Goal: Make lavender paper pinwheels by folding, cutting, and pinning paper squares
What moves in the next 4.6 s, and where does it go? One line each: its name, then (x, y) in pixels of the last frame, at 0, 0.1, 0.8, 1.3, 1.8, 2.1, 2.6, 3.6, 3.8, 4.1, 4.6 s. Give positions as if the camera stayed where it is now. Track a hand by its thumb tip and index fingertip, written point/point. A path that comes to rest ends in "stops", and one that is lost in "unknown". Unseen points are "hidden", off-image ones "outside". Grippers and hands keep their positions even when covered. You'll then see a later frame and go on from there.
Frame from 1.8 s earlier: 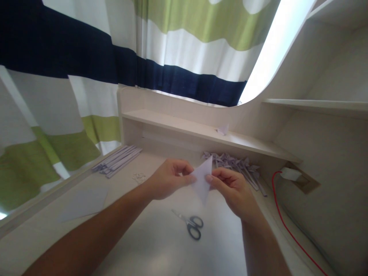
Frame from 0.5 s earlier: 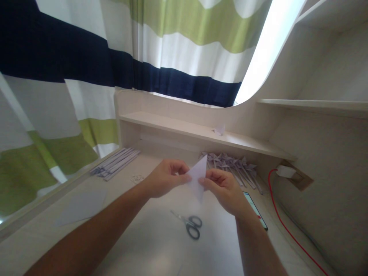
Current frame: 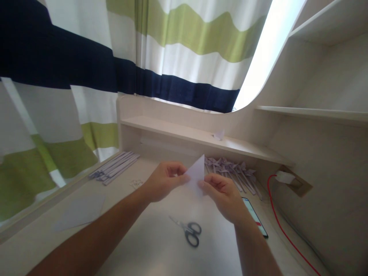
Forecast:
lavender paper square: (197, 174) (195, 172) (192, 167) (194, 167) (194, 170) (189, 186) (196, 177) (190, 172) (190, 172) (190, 172) (194, 175)
left hand: (192, 178)/(187, 180) (192, 176)/(187, 179) (189, 170)/(185, 174) (192, 172)/(187, 175) (193, 179)/(190, 179) (187, 175)/(186, 166) (187, 174)/(186, 178) (189, 171)/(188, 174) (190, 173)/(189, 175) (190, 173)/(188, 176) (190, 169)/(191, 178)
right hand: (198, 182)/(199, 190) (198, 183)/(199, 192) (204, 180)/(202, 186) (203, 180)/(202, 187) (204, 179)/(202, 182) (200, 186)/(201, 195) (195, 184)/(193, 183) (197, 180)/(199, 185) (200, 179)/(201, 184) (201, 179)/(202, 182) (199, 181)/(199, 180)

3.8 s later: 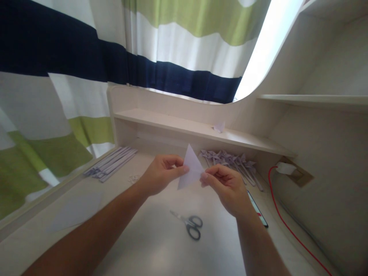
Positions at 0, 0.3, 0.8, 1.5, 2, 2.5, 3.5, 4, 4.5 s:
lavender paper square: (190, 167) (191, 168) (195, 170) (198, 170) (192, 165) (189, 164) (185, 166) (192, 182) (194, 180)
left hand: (190, 169)/(189, 171) (191, 169)/(189, 171) (191, 165)/(191, 173) (202, 185)/(190, 155) (189, 163)/(189, 166) (190, 164)/(191, 164) (183, 168)/(185, 163) (188, 183)/(192, 180) (190, 179)/(188, 183)
right hand: (201, 175)/(203, 180) (202, 175)/(204, 178) (201, 176)/(200, 175) (203, 170)/(205, 180) (201, 168)/(203, 176) (198, 168)/(200, 175) (196, 229)/(198, 232) (201, 186)/(200, 187) (201, 187)/(204, 195)

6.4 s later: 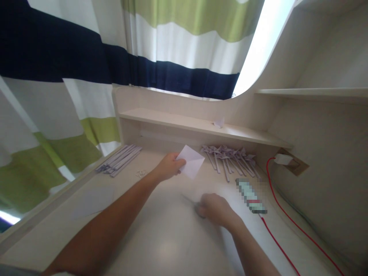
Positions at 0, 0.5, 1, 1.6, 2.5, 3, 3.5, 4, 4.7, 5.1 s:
lavender paper square: (191, 162) (190, 155) (195, 156) (199, 159) (198, 159) (198, 158) (198, 159) (198, 160) stops
black-handled scissors: (195, 205) (205, 191) (207, 199) (208, 199) (207, 198) stops
left hand: (184, 163)/(185, 166) (187, 156)/(185, 162) (192, 158)/(186, 165) (194, 162)/(188, 168) (195, 161)/(187, 170) (195, 161)/(185, 171) (195, 162)/(186, 173) stops
right hand: (203, 210)/(203, 210) (202, 196)/(208, 202) (200, 209)/(201, 204) (202, 208)/(203, 205) (201, 206)/(207, 208) stops

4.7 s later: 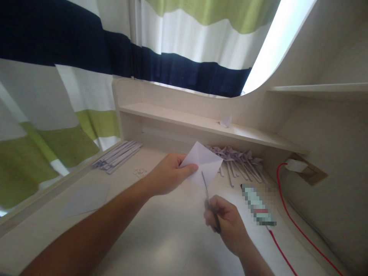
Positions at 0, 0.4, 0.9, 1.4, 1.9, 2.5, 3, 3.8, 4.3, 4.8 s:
lavender paper square: (202, 165) (202, 165) (203, 165) (195, 156) (195, 155) (202, 165) (206, 168) stops
left hand: (198, 167)/(187, 179) (199, 168)/(188, 179) (199, 168)/(188, 179) (192, 159)/(183, 169) (192, 158)/(182, 168) (199, 168)/(186, 178) (201, 172)/(190, 180) stops

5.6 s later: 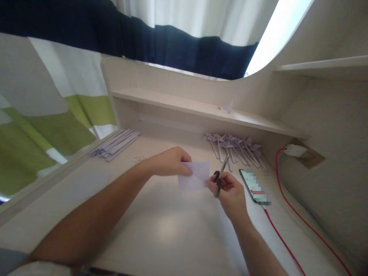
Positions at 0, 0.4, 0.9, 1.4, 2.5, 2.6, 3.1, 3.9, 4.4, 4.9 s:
lavender paper square: (194, 176) (210, 163) (209, 161) (195, 139) (203, 146) (204, 146) (201, 146) (204, 149) stops
black-handled scissors: (220, 177) (230, 176) (227, 175) (206, 185) (207, 186) stops
left hand: (189, 174)/(184, 175) (202, 161)/(199, 155) (203, 164)/(201, 169) (190, 143)/(183, 154) (197, 150)/(188, 162) (197, 150)/(189, 161) (197, 150)/(188, 161) (199, 153)/(191, 163) stops
right hand: (205, 181)/(212, 180) (215, 176)/(219, 177) (212, 176)/(215, 179) (195, 195)/(200, 197) (196, 192)/(205, 200) (197, 192)/(206, 200) (196, 192)/(205, 200) (196, 192)/(205, 200) (197, 190)/(207, 199) (198, 190)/(206, 198)

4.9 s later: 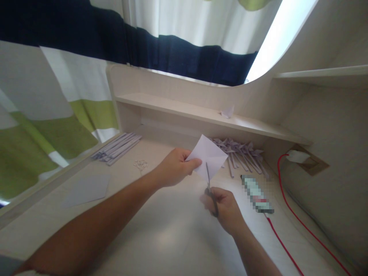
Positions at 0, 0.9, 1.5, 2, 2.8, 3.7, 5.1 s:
lavender paper square: (206, 157) (207, 157) (208, 157) (208, 158) (203, 153) (205, 177) (202, 148)
black-handled scissors: (210, 190) (211, 190) (211, 190) (211, 190) (207, 195) (224, 185) (208, 195)
left hand: (202, 162)/(193, 172) (201, 161)/(194, 171) (202, 162)/(195, 171) (202, 162)/(195, 172) (198, 157)/(191, 166) (206, 167)/(202, 171) (197, 153)/(188, 164)
right hand: (199, 197)/(207, 206) (199, 196)/(209, 207) (199, 196)/(208, 206) (200, 196)/(208, 207) (196, 201)/(208, 210) (208, 187)/(210, 193) (197, 200)/(201, 202)

